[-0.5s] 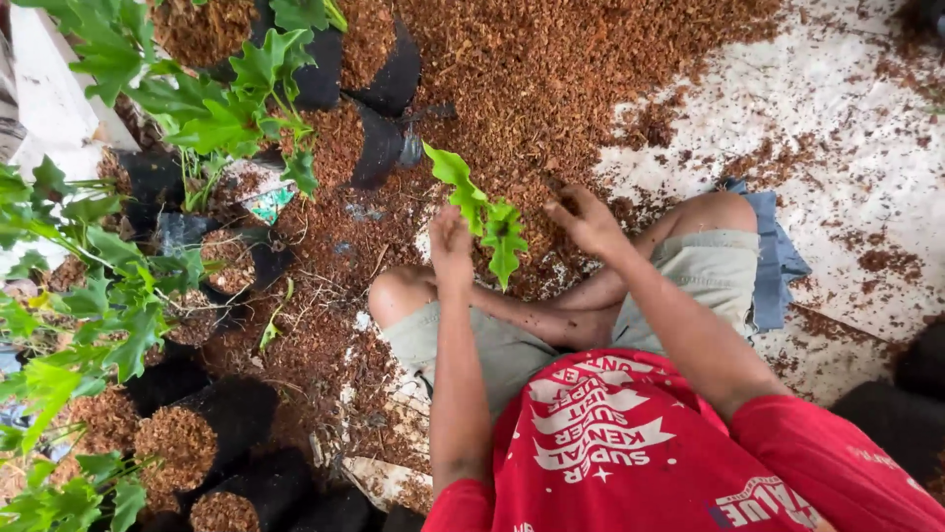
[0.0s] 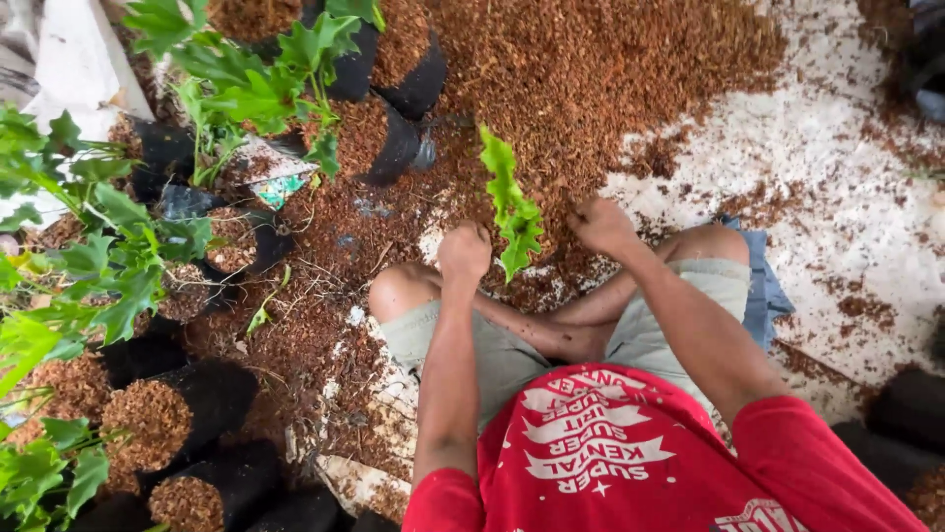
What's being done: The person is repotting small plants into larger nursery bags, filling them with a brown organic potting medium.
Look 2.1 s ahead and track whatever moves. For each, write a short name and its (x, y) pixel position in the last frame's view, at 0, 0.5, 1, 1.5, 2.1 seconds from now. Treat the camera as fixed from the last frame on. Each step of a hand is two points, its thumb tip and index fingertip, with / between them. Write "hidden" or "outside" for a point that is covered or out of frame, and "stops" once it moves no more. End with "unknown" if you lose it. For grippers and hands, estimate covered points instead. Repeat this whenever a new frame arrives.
black nursery bag with green seedling and brown potting medium: (529, 229) (533, 224) (534, 235) (546, 225) (544, 179)
left hand: (478, 226)/(475, 238) (483, 229)/(481, 242) (527, 239)/(516, 206) (503, 212)/(491, 192) (500, 187)/(494, 175)
right hand: (571, 216)/(580, 227) (584, 230)/(592, 238) (549, 228)/(542, 196) (589, 218)/(597, 222) (591, 201)/(586, 203)

